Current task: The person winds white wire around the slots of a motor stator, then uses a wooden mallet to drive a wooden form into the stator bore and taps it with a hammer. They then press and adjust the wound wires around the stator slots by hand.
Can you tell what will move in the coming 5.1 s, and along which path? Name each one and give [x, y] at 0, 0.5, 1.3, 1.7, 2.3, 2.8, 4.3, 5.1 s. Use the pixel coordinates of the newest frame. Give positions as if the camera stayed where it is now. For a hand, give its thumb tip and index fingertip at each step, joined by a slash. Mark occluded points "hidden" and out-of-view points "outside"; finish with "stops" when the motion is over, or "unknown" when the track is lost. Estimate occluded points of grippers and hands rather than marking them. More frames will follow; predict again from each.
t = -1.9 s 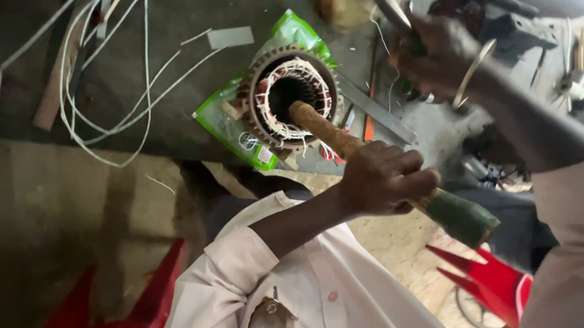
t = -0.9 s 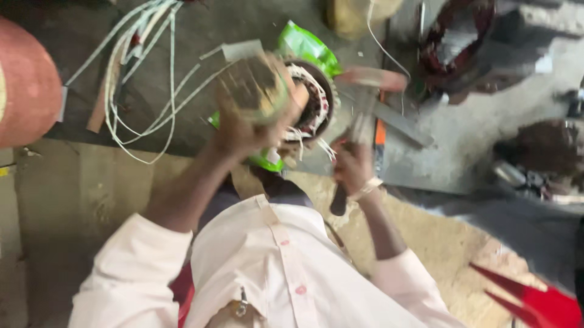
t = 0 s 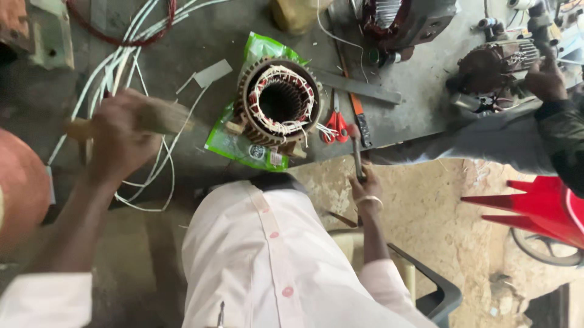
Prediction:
wooden mallet with green end: [128, 123] [150, 126] [162, 131] stops
small hammer with red tips: [359, 167] [343, 130] [348, 132] stops
motor stator with laced windings: [278, 102] [278, 102] [267, 109] stops
short white lacing wire: hidden hidden hidden [305, 126] [293, 124] [275, 121] [272, 124] [270, 127]
left hand: [162, 120]/[165, 111] [191, 154]/[186, 151] [256, 148]/[227, 141] [293, 154]/[289, 149] [291, 139]/[293, 130] [286, 137]/[289, 130] [281, 143]/[278, 145] [276, 141]/[274, 147]
right hand: [349, 168]/[358, 156] [343, 133]/[345, 120] [288, 82]/[277, 63] [302, 132]/[304, 121] [293, 109]/[302, 111] [274, 109]/[274, 106] [267, 111]/[265, 107] [265, 113]/[264, 109]

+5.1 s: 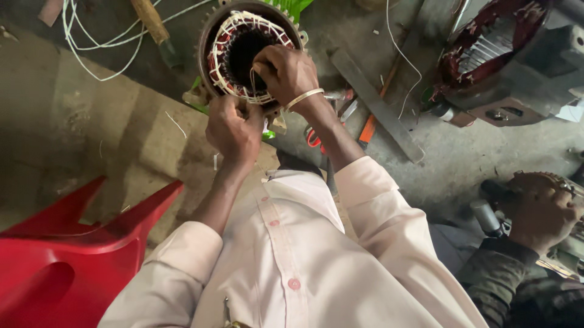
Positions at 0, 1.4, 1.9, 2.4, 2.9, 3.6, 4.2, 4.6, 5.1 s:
short white lacing wire: [253, 84] [261, 93] [252, 112] [271, 93] [257, 114] [258, 101] [255, 95] [245, 91] [239, 86]
left hand: [250, 103]/[244, 107] [258, 105]/[253, 99] [246, 121]/[243, 108] [252, 50]/[254, 56] [252, 128]/[257, 133] [215, 1]/[238, 25] outside/[260, 16] [235, 94]/[229, 92] [234, 91]/[225, 90]
right hand: [254, 65]/[257, 60] [255, 58]/[259, 59] [267, 107]/[269, 107] [277, 94]/[275, 97] [255, 82]/[259, 81] [274, 109]/[270, 100] [258, 111]/[253, 102] [253, 105]/[250, 94] [241, 102]/[241, 92]

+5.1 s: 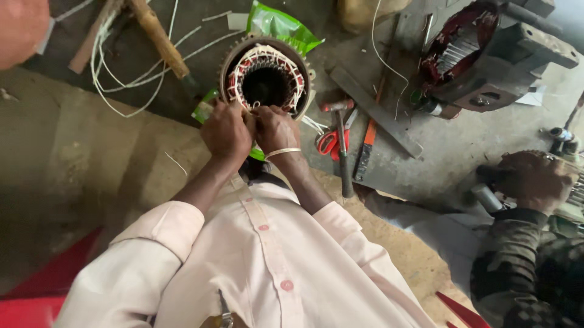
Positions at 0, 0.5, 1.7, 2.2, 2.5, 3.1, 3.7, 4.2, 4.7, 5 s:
short white lacing wire: [253, 108] [244, 108] [254, 113] [256, 117] [259, 120] [257, 140] [259, 120] [245, 109] [235, 115] [235, 115]
left hand: [249, 112]/[241, 112] [239, 109]/[232, 98] [252, 117]/[245, 100] [255, 119]/[254, 115] [258, 138]/[249, 139] [252, 169]/[233, 163] [280, 73]/[278, 83] [231, 99]/[229, 96] [226, 115]/[223, 119] [223, 113]/[217, 115]
right hand: [255, 122]/[255, 113] [255, 119]/[251, 110] [259, 129]/[262, 122] [255, 128]/[260, 118] [257, 131]/[257, 119] [267, 140]/[268, 139] [240, 149]/[253, 125] [233, 142]/[249, 124] [232, 135]/[243, 121] [227, 134]/[237, 119]

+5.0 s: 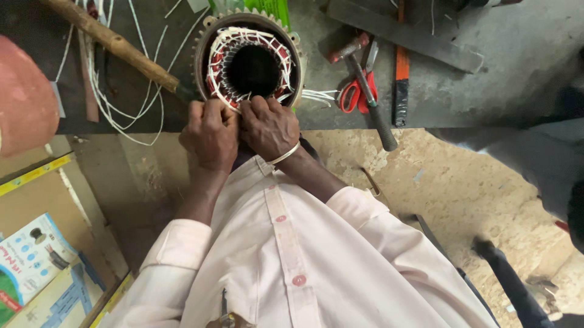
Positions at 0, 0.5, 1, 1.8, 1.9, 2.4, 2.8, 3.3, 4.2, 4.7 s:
small hammer with red tips: [369, 94] [369, 94] [369, 94] [369, 94] [369, 94] [384, 96] [411, 150] [374, 123] [349, 163] [388, 90]
motor stator with laced windings: [248, 66] [248, 66] [247, 65] [258, 68] stops
short white lacing wire: [239, 104] [234, 103] [221, 110] [240, 114] [240, 116] [240, 127] [243, 111] [255, 110] [256, 107] [260, 93]
left hand: [226, 107]/[222, 112] [229, 115]/[224, 101] [225, 117]/[217, 122] [251, 148]/[242, 124] [252, 150]/[242, 128] [247, 135]/[227, 133] [248, 128]/[232, 136] [260, 131]/[246, 138] [261, 125]/[248, 130] [282, 51]/[275, 88]
right hand: [240, 126]/[243, 108] [234, 131]/[241, 111] [236, 128]/[242, 110] [262, 123]/[263, 119] [260, 126]/[262, 122] [371, 84]/[388, 73] [413, 128]/[397, 148] [348, 120]/[359, 149] [334, 140]/[350, 165] [383, 72]/[392, 64]

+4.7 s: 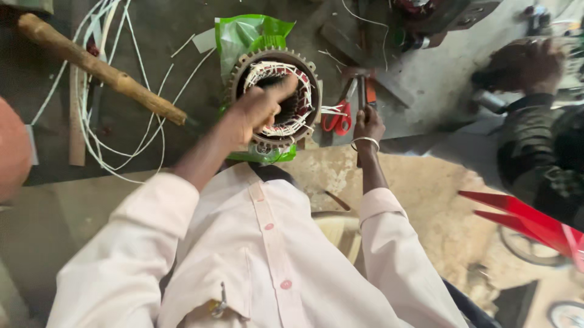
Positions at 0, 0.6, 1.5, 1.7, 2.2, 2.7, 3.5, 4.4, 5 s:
small hammer with red tips: [362, 111] [351, 116] stops
motor stator with laced windings: [274, 98] [264, 94] [259, 95] [259, 94] [255, 94] [258, 93] [265, 94] stops
short white lacing wire: [274, 117] [255, 122] [240, 125] [238, 123] [241, 123] [237, 118] [245, 125] [241, 115] [237, 117]
left hand: [297, 80]/[284, 112] [291, 67]/[279, 85] [235, 125]/[234, 128] [234, 116]/[230, 120] [238, 129]/[230, 125] [237, 120]/[229, 111] [290, 51]/[275, 69] [233, 106]/[227, 106] [228, 115]/[224, 114]
right hand: [360, 97]/[365, 91] [248, 148]/[256, 116] [243, 148]/[247, 118] [243, 146]/[246, 119] [239, 147]/[242, 120] [239, 148]/[246, 118] [244, 144]/[250, 115] [240, 142]/[245, 114] [241, 144]/[244, 116]

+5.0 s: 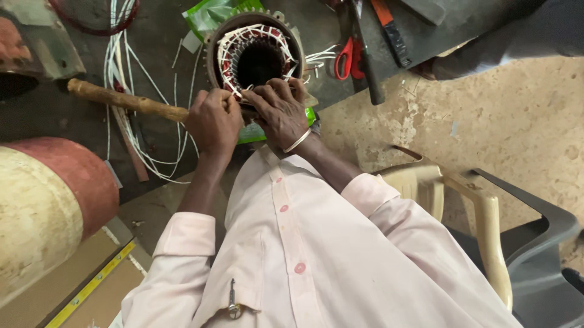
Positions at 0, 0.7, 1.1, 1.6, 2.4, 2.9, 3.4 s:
small hammer with red tips: [364, 48] [364, 48] [364, 48] [364, 48] [397, 67] [356, 170] [367, 167]
motor stator with laced windings: [255, 61] [255, 62] [253, 66] [245, 75] [253, 68] stops
green plastic bag: [242, 64] [242, 64] [242, 64] [246, 82] [240, 74] stops
short white lacing wire: [241, 95] [239, 94] [228, 101] [253, 121] [257, 107] [262, 116] [273, 114]
left hand: [232, 96]/[228, 97] [238, 96]/[234, 96] [231, 112]/[227, 113] [268, 150]/[255, 134] [278, 126]/[270, 124] [275, 136]/[267, 129] [274, 141]/[269, 133]
right hand: [254, 120]/[243, 91] [250, 119]/[243, 92] [233, 144]/[244, 98] [283, 136]/[258, 95] [394, 62]/[392, 80] [349, 161]/[354, 173] [361, 156]/[366, 177]

